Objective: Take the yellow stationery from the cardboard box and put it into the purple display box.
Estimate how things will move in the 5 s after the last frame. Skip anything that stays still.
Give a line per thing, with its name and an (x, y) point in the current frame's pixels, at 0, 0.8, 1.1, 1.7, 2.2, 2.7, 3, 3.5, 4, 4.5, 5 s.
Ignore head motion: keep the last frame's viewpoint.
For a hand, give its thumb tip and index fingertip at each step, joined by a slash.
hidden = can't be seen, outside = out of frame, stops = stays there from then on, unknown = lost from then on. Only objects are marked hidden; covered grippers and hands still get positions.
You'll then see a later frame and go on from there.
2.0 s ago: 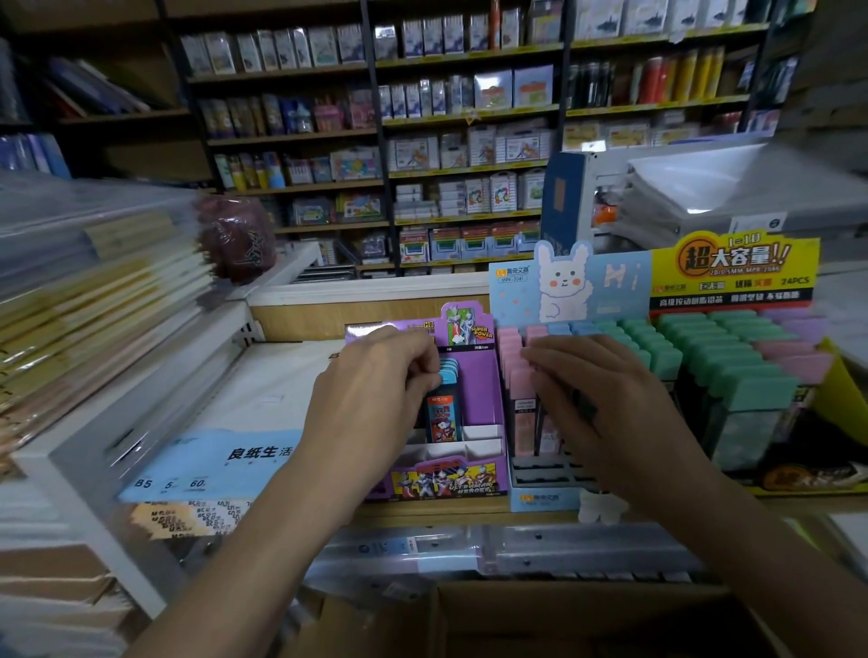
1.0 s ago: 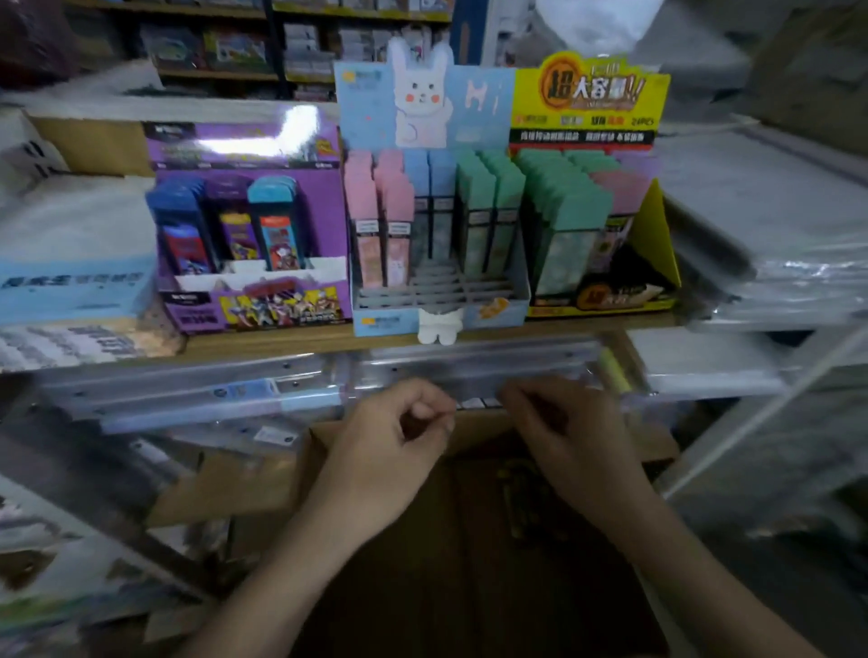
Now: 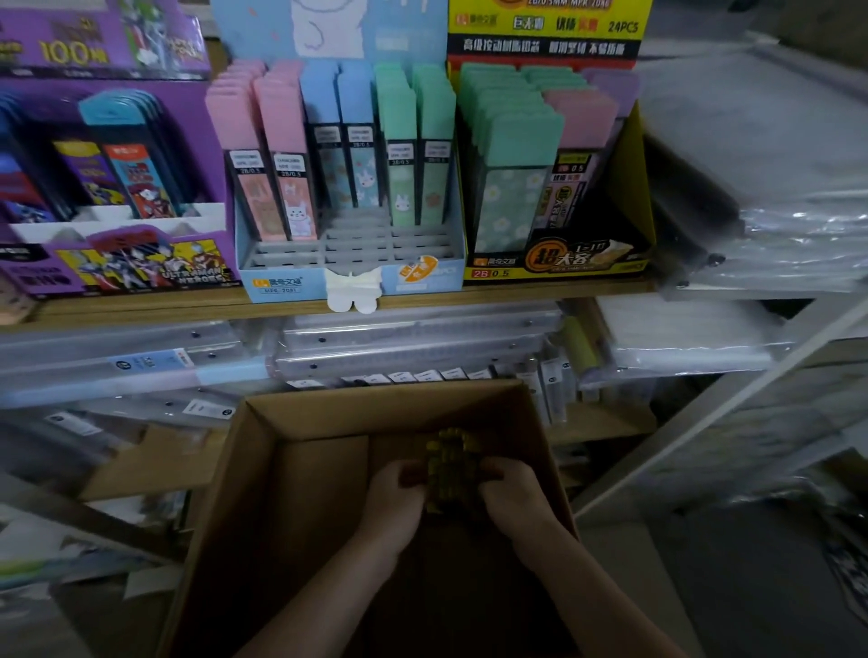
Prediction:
bunch of yellow pencil lead cases: (452, 472) (438, 468) (429, 464) (413, 462) (348, 450) (177, 422) outside outside outside outside outside
yellow pencil lead case: hidden hidden hidden hidden hidden hidden (124, 388) outside outside (90, 51) (138, 126)
yellow pencil lead case: hidden hidden hidden hidden hidden hidden hidden hidden outside outside (9, 235)
left hand: (429, 480)/(432, 464) (417, 476)/(410, 458) (421, 480)/(411, 467) (414, 476)/(423, 475) (379, 451)/(376, 438) (235, 409)/(272, 378) (110, 350)/(160, 331) outside/(49, 248) outside/(20, 201) outside/(33, 192) outside/(60, 197)
right hand: (490, 488)/(471, 466) (457, 473)/(458, 459) (441, 470)/(448, 454) (428, 472)/(424, 457) (381, 469)/(365, 449) (265, 414)/(260, 390) (114, 373)/(173, 333) (40, 279)/(57, 190) outside (159, 22)/(142, 1) (197, 101)/(176, 76)

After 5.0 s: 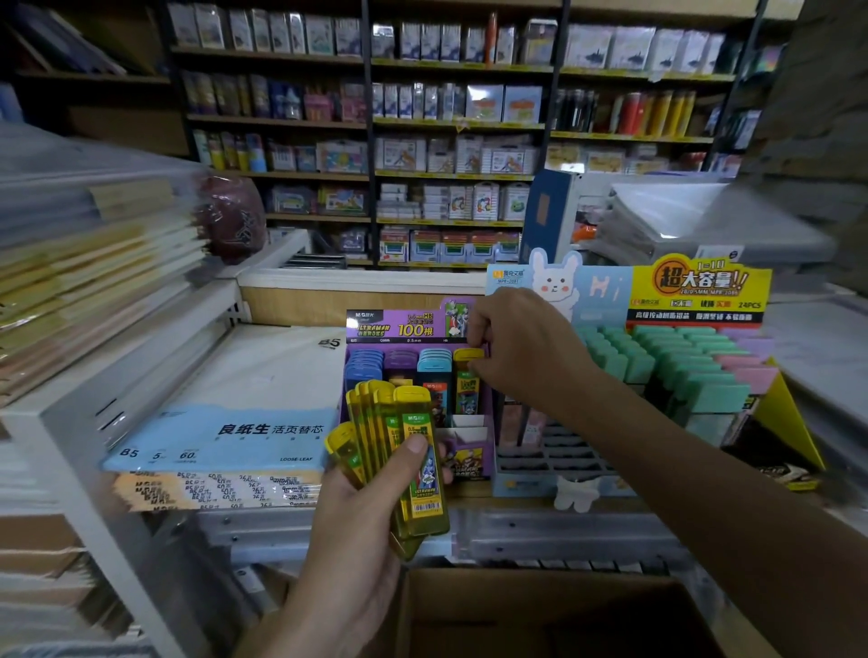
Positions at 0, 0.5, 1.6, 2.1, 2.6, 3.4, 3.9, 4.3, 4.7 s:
bunch of yellow pencil lead cases: (387, 454) (387, 448) (381, 434) (380, 432) (386, 427) (399, 425) (378, 444) (372, 442) (382, 439)
yellow pencil lead case: (420, 461) (427, 455) (477, 347) (467, 373) (466, 379) (468, 381) (469, 382) hidden hidden
yellow pencil lead case: hidden hidden (413, 455) (414, 451) (416, 443) (449, 432) (485, 337) (471, 359) (467, 380)
left hand: (424, 450)/(423, 428) (428, 434)/(430, 414) (412, 411)/(433, 407) (410, 415)/(427, 416) (413, 416)/(422, 406) (424, 401)/(456, 408) (402, 414)/(432, 425) (391, 417)/(415, 417) (405, 410)/(430, 420)
right hand: (480, 357)/(476, 346) (479, 328)/(481, 329) (482, 316)/(484, 300) (473, 346)/(466, 335) (462, 363)/(468, 336) (461, 389)/(472, 378) (496, 301)/(492, 290) (477, 330)/(467, 316) (464, 365)/(471, 346)

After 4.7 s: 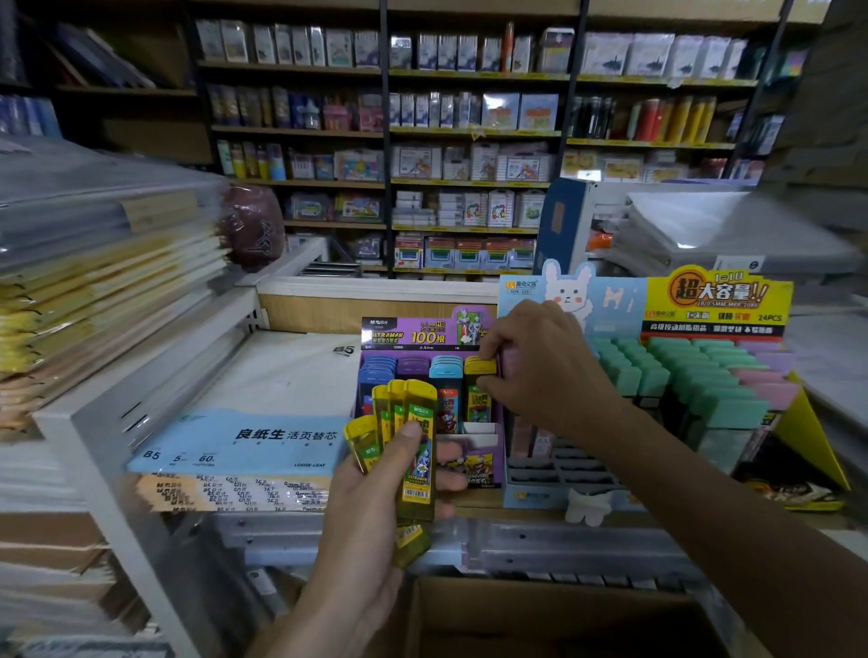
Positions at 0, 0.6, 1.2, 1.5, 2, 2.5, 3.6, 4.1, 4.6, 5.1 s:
bunch of yellow pencil lead cases: (393, 448) (395, 446) (398, 469) (390, 471) (387, 464) (390, 456) (381, 474) (381, 473) (387, 464) (382, 470)
yellow pencil lead case: (419, 452) (432, 446) (479, 404) (496, 368) (481, 391) (479, 396) hidden hidden hidden hidden
yellow pencil lead case: hidden hidden (417, 465) (406, 466) (403, 462) (422, 452) (492, 379) (484, 382) (479, 397) (477, 399)
yellow pencil lead case: hidden hidden hidden hidden hidden (394, 425) (397, 471) (398, 469) (404, 461) (417, 463)
left hand: (416, 420)/(441, 430) (423, 417)/(443, 416) (409, 421)/(438, 424) (399, 426)/(436, 437) (407, 440)/(433, 436) (418, 430)/(432, 427) (393, 421)/(433, 437) (399, 443)/(421, 447) (407, 439)/(420, 438) (426, 443)/(433, 439)
right hand: (476, 375)/(483, 357) (475, 338)/(471, 352) (496, 353)/(502, 337) (507, 330)/(513, 317) (480, 361)/(481, 349) (477, 369)/(487, 351) (507, 336)/(511, 317) (485, 355)/(486, 335) (473, 391)/(480, 365) (504, 333)/(497, 331)

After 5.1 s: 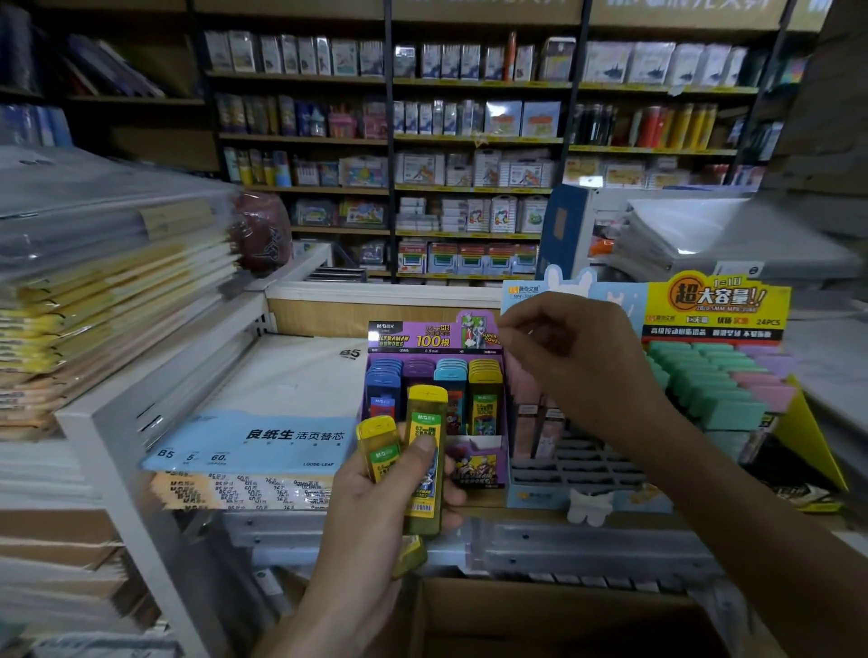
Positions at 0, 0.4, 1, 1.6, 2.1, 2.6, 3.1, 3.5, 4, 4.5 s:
bunch of yellow pencil lead cases: (391, 468) (414, 472) (395, 509) (403, 492) (413, 478) (451, 397) (479, 356) (483, 372) (490, 400) (494, 413)
yellow pencil lead case: (425, 461) (458, 474) (511, 374) (486, 397) (485, 398) (491, 405) (491, 405) (491, 405) hidden hidden
left hand: (433, 443)/(439, 439) (465, 455)/(474, 450) (392, 431)/(421, 447) (409, 431)/(432, 435) (419, 422)/(431, 417) (451, 355)/(459, 355) (478, 323)/(483, 322) (488, 343)/(493, 316) (491, 361)/(491, 350) (501, 382)/(496, 367)
right hand: (508, 336)/(501, 334) (460, 406)/(459, 403) (527, 332)/(519, 321) (486, 371)/(478, 358) (481, 392)/(478, 365) (616, 348)/(609, 345) (651, 367)/(646, 364) stops

